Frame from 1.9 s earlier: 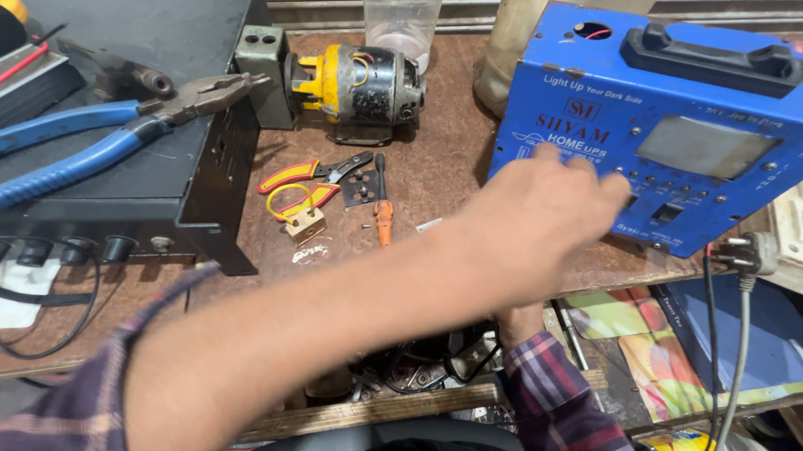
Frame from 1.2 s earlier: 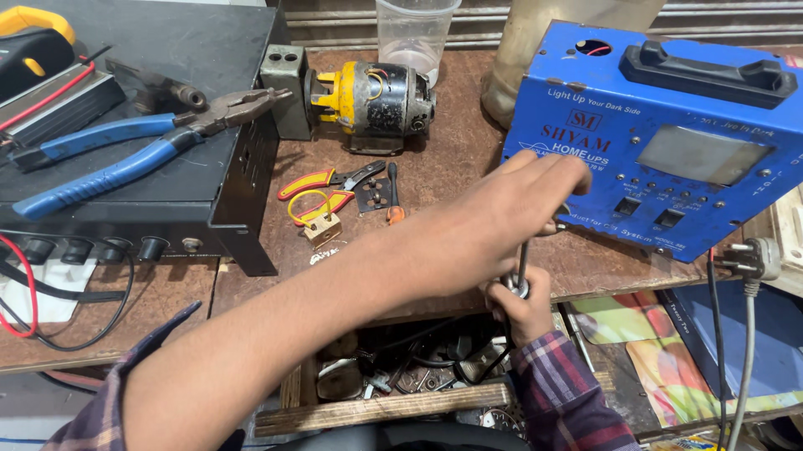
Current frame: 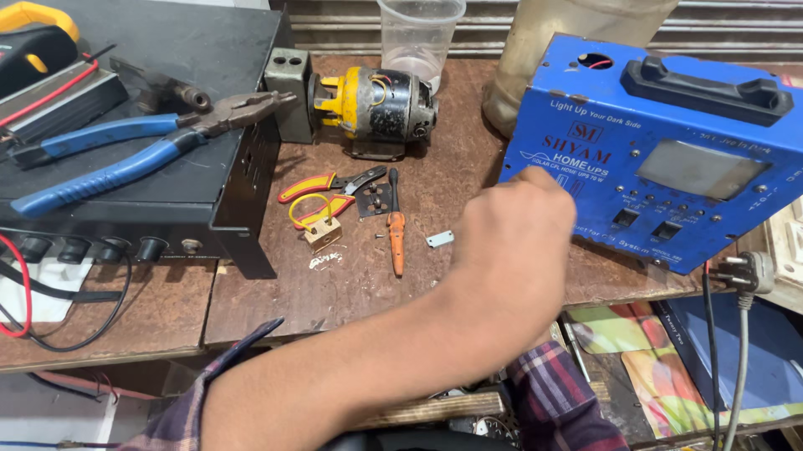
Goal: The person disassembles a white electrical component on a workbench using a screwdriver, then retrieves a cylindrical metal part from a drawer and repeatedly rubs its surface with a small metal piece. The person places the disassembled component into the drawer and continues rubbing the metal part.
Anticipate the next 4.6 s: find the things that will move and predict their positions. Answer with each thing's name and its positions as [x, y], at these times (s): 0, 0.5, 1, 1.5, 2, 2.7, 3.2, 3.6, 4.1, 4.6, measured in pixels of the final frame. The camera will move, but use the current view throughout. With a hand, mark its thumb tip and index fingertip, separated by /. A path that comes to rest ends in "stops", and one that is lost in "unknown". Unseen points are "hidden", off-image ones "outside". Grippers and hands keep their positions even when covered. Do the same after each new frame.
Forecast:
dark metal pincer-like tool: [533, 251] [515, 256] [517, 248] [515, 240] [517, 244] [519, 250] [512, 241] [521, 261] [519, 253] [517, 243]
left hand: [531, 236]/[525, 199] [491, 263]/[593, 180] [543, 233]/[574, 200] [520, 231]/[532, 213] [542, 227]/[572, 191] [531, 206]/[556, 173] [507, 219]/[536, 203] [538, 247]/[563, 224] [510, 222]/[509, 187] [521, 216]/[549, 201]
right hand: [487, 269]/[491, 262] [486, 285]/[486, 288] [489, 286]/[488, 284] [489, 290]/[488, 290] [487, 288]/[491, 283] [486, 287]/[489, 293] [485, 290]/[483, 287] [482, 293]/[483, 290] [486, 268]/[489, 269] [483, 287]/[481, 287]

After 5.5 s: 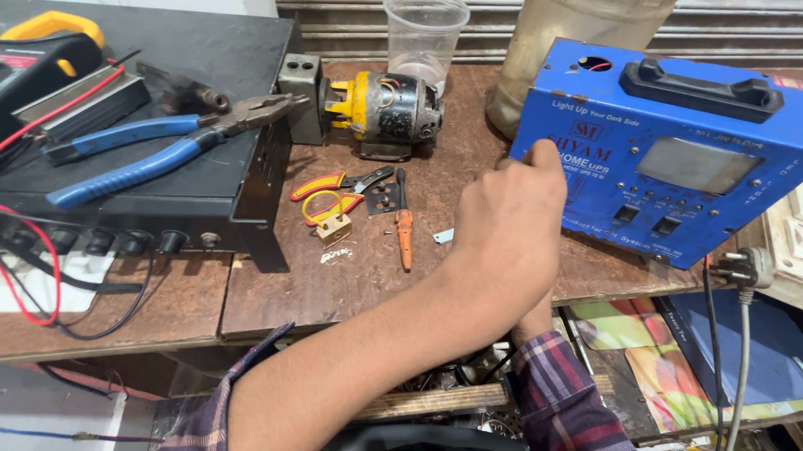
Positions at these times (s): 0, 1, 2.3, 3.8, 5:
dark metal pincer-like tool: hidden [523, 264] [518, 262] hidden [520, 242]
left hand: [532, 220]/[530, 175] [549, 253]/[582, 238] [529, 249]/[571, 230] [536, 241]/[567, 192] [506, 225]/[539, 197]
right hand: [491, 273]/[499, 263] [481, 288]/[486, 286] [483, 285]/[486, 284] [483, 288]/[511, 242] [480, 287]/[482, 281]

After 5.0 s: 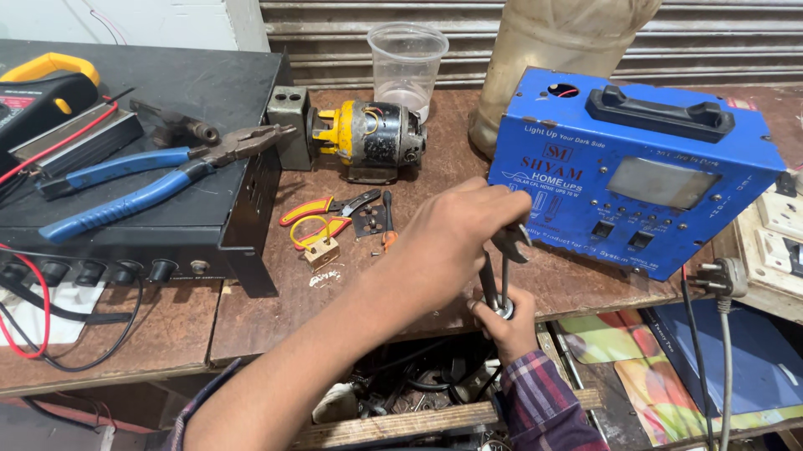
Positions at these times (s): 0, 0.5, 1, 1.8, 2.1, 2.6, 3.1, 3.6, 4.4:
dark metal pincer-like tool: [504, 259] [505, 261] [507, 262] [509, 262] [506, 276] [513, 248] [510, 253] [508, 258] [513, 273]
left hand: [490, 242]/[519, 215] [507, 244]/[519, 215] [530, 229]/[524, 214] [510, 254]/[509, 222] [544, 235]/[519, 223] [521, 230]/[507, 209] [524, 236]/[515, 194] [498, 238]/[540, 208] [517, 259]/[557, 224]
right hand: [472, 304]/[474, 298] [475, 306]/[477, 303] [477, 302]/[489, 284] [472, 305]/[473, 305] [476, 303]/[479, 308] [478, 301]/[481, 306] [478, 290]/[480, 287] [480, 304]/[479, 304] [476, 304]/[480, 302]

